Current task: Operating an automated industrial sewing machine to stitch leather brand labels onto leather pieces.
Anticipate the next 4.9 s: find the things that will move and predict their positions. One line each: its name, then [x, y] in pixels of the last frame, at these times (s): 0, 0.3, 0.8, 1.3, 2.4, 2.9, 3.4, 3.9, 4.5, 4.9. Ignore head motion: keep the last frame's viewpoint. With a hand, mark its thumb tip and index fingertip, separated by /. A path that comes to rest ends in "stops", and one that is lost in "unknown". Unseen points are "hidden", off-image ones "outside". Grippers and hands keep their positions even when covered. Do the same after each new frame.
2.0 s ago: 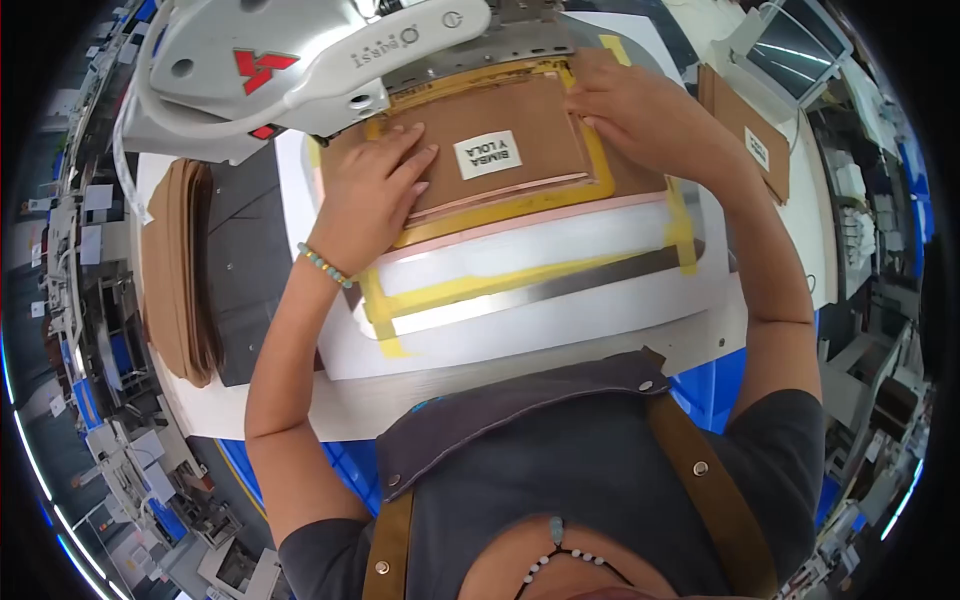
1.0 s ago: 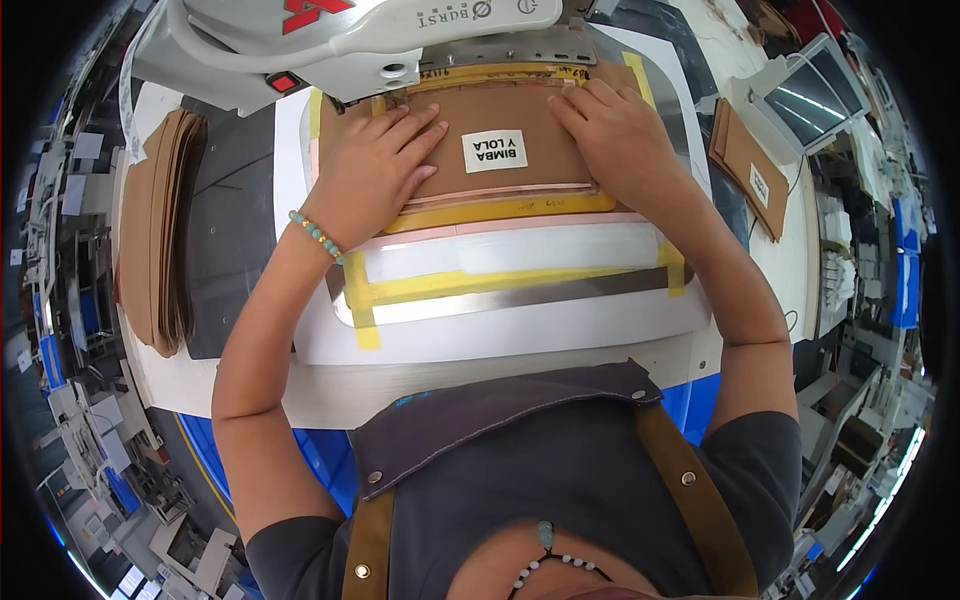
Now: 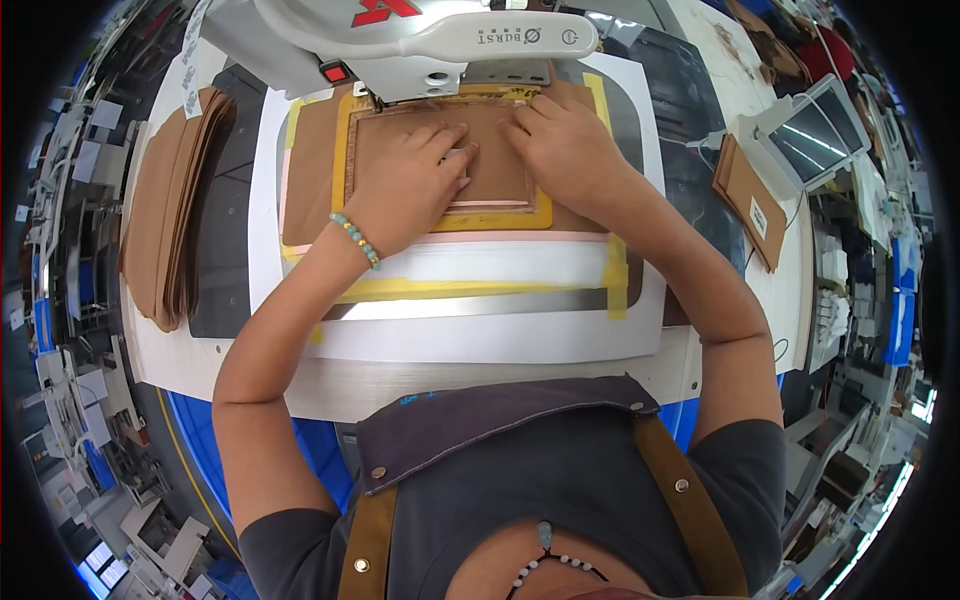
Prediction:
brown leather panel with labelled pocket: [438, 157] [414, 160] [372, 163] [346, 166] [345, 148] [345, 115] [362, 100] [352, 113] [385, 107] [452, 87]
left hand: [458, 178]/[470, 147] [452, 178]/[467, 146] [408, 167]/[423, 135] [340, 221]/[365, 183] [358, 205]/[387, 179] [361, 159]/[386, 141] [360, 127]/[378, 111] [242, 136]/[233, 115] [260, 132]/[259, 134] [310, 104]/[307, 100]
right hand: [524, 150]/[520, 140] [499, 147]/[492, 138] [450, 159]/[448, 144] [456, 178]/[422, 154] [495, 162]/[464, 145] [512, 141]/[495, 128] [514, 138]/[495, 127] [510, 138]/[494, 127] [467, 163]/[447, 147] [472, 174]/[469, 149]

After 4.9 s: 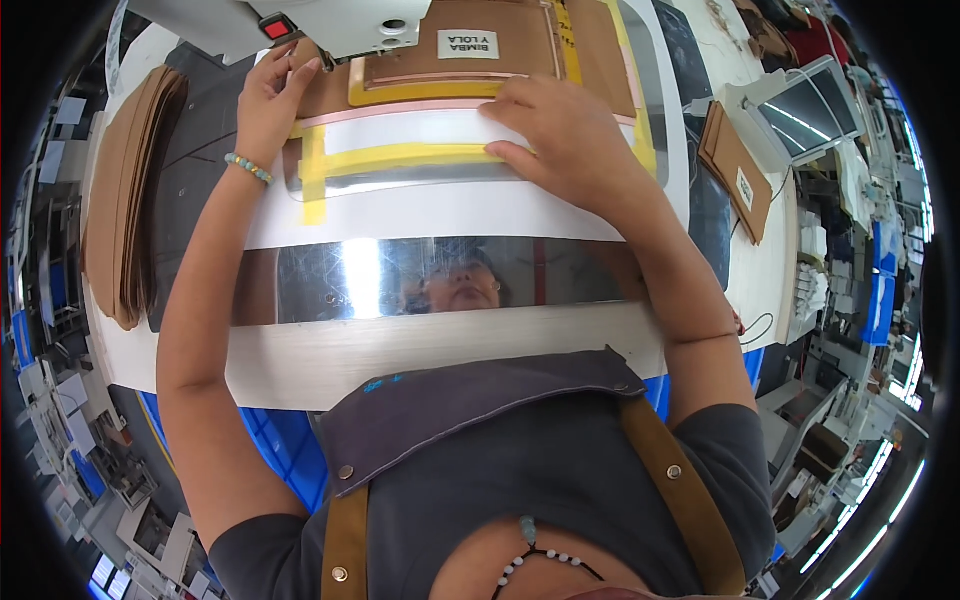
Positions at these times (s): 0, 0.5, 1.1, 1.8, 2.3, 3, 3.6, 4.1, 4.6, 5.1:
brown leather panel with labelled pocket: [458, 54] [491, 56] [269, 95] [252, 421] [249, 426] [253, 420] [255, 417] [248, 409] [254, 435] hidden
white backing strip: [435, 132] [435, 132] [435, 132] [435, 132] [435, 132] [488, 142] [494, 122] [498, 123] [469, 143] [485, 148]
left hand: [310, 65]/[304, 62] [346, 60]/[329, 65] [164, 146]/[158, 154] [270, 482]/[245, 482] [194, 430]/[174, 434] [468, 178]/[471, 124] [242, 437]/[240, 449] [228, 421]/[224, 429] [155, 373]/[141, 369] [472, 167]/[469, 138]
right hand: [497, 137]/[494, 113] [562, 156]/[547, 131] [570, 153]/[565, 125] [542, 136]/[535, 116] [538, 141]/[532, 123] [527, 152]/[530, 144] [541, 135]/[542, 127] [539, 137]/[539, 127] [517, 156]/[522, 143] [509, 153]/[510, 142]

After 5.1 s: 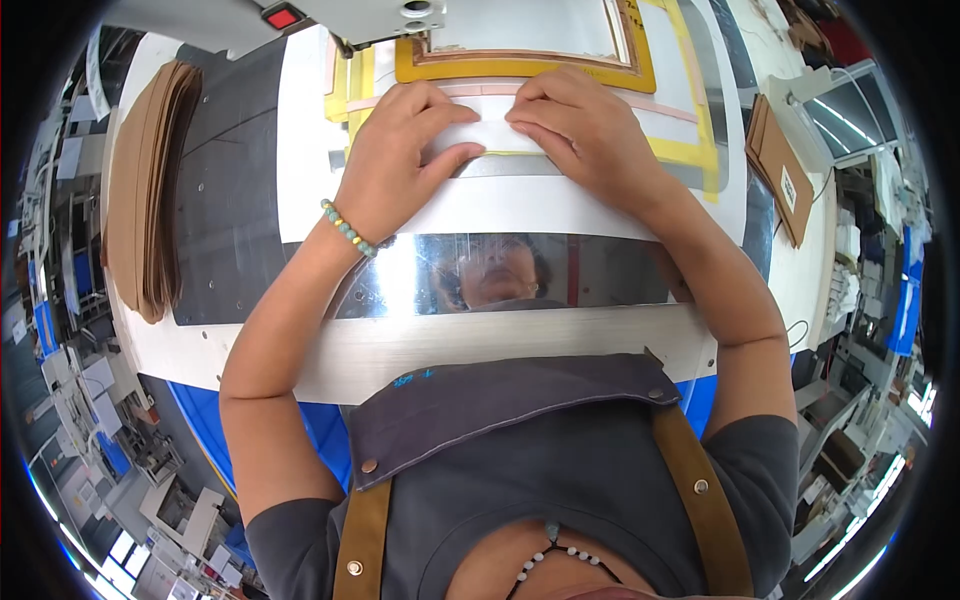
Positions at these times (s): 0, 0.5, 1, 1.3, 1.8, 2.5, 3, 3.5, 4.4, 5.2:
white backing strip: [492, 127] [477, 119] [470, 110] [525, 35] [483, 35] [465, 39] [514, 36] [511, 35] [488, 33] [521, 30]
left hand: [476, 151]/[472, 117] [454, 126]/[453, 106] [455, 126]/[456, 95] [399, 112]/[396, 78] [428, 148]/[412, 82] [452, 141]/[413, 70] unknown
right hand: [520, 134]/[522, 121] [503, 135]/[496, 104] [492, 110]/[495, 103] [538, 24]/[541, 30] [518, 48]/[542, 55] [486, 47]/[502, 47] [608, 55]/[611, 57] [612, 57]/[612, 59] [551, 39]/[489, 45] outside

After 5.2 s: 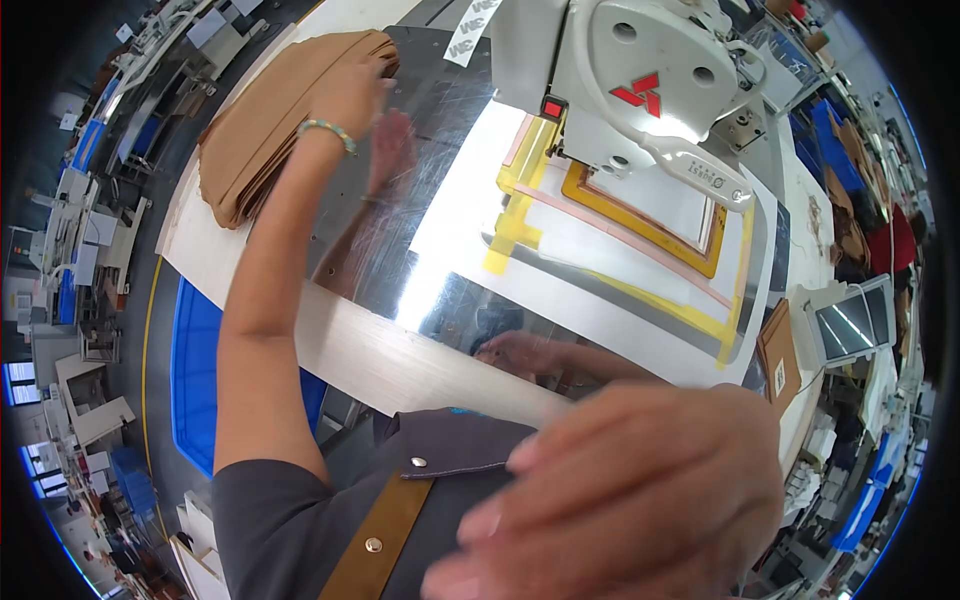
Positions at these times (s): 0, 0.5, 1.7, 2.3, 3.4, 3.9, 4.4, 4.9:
plain brown leather panel: [270, 112] [267, 101] [434, 147] [606, 182] [657, 205] [648, 200] [640, 197] [653, 209]
left hand: [386, 83]/[378, 73] [307, 86]/[308, 85] [330, 209]/[343, 191] [449, 167]/[476, 151] [491, 202]/[522, 172] [486, 190]/[508, 159] [491, 210]/[512, 179] [473, 196]/[501, 171]
right hand: [625, 581]/[546, 587] [650, 427]/[631, 416] [536, 221]/[538, 221] [683, 286]/[687, 290] [694, 318]/[719, 293] [705, 319]/[721, 289] [710, 320]/[722, 292] [696, 317]/[713, 287]

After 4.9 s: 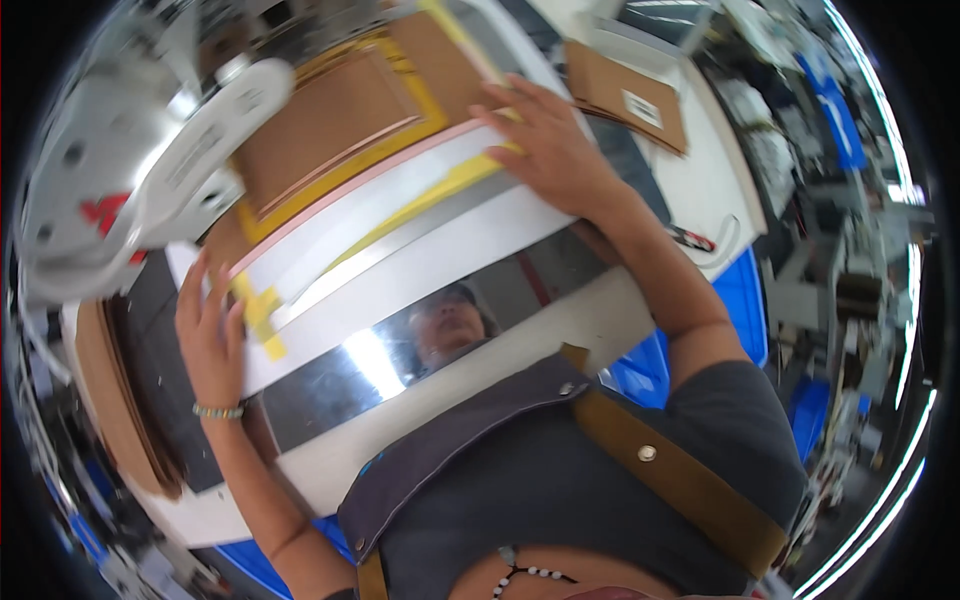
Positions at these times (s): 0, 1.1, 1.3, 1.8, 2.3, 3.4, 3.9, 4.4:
plain brown leather panel: [338, 132] [327, 148] [321, 164] [328, 165] [323, 169] [350, 110] [342, 103] [350, 99]
small leather piece with brand label: [629, 99] [335, 106] [299, 138] [301, 148] [302, 149] [335, 114] [334, 104] [342, 100]
left hand: [231, 303]/[222, 264] [220, 279]/[215, 238] [226, 255]/[224, 215] [237, 203]/[246, 166] [245, 185]/[245, 155] [224, 217]/[220, 182] [212, 179]/[219, 148] [206, 186]/[214, 161]
right hand: [494, 152]/[477, 110] [353, 83]/[333, 82] [319, 113]/[297, 121] [313, 135]/[305, 136] [315, 133]/[310, 136] [302, 184]/[271, 203] [298, 179]/[269, 196] [291, 181]/[273, 193]

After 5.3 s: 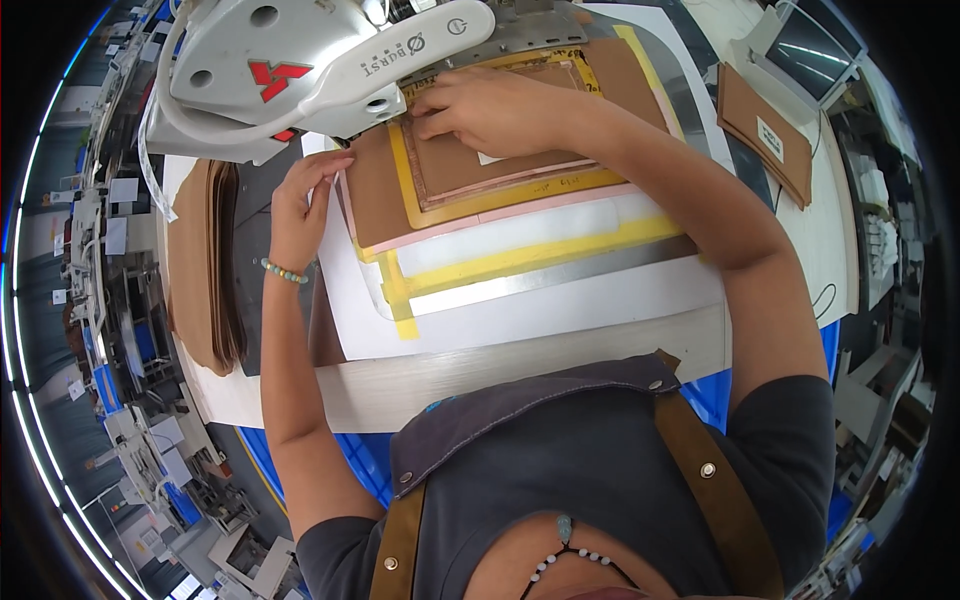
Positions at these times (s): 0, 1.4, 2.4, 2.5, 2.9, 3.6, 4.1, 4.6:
plain brown leather panel: [502, 162] [506, 160] [471, 165] [463, 166] [431, 172] [383, 185] [382, 190] [381, 182]
small leather piece with brand label: [498, 147] [506, 151] [472, 159] [463, 160] [432, 166] [381, 179] [380, 185] [376, 178]
left hand: [327, 176]/[343, 159] [453, 186]/[459, 141] [470, 177]/[470, 142] [478, 176]/[479, 141] [476, 178]/[478, 141] [420, 183]/[426, 145] [428, 257]/[440, 199] [426, 245]/[441, 196]
right hand: [462, 125]/[424, 132] [600, 125]/[561, 100] [565, 127]/[545, 114] [555, 130]/[530, 114] [523, 144]/[501, 125] [526, 180]/[509, 162] [483, 171]/[442, 159] [504, 182]/[465, 167]

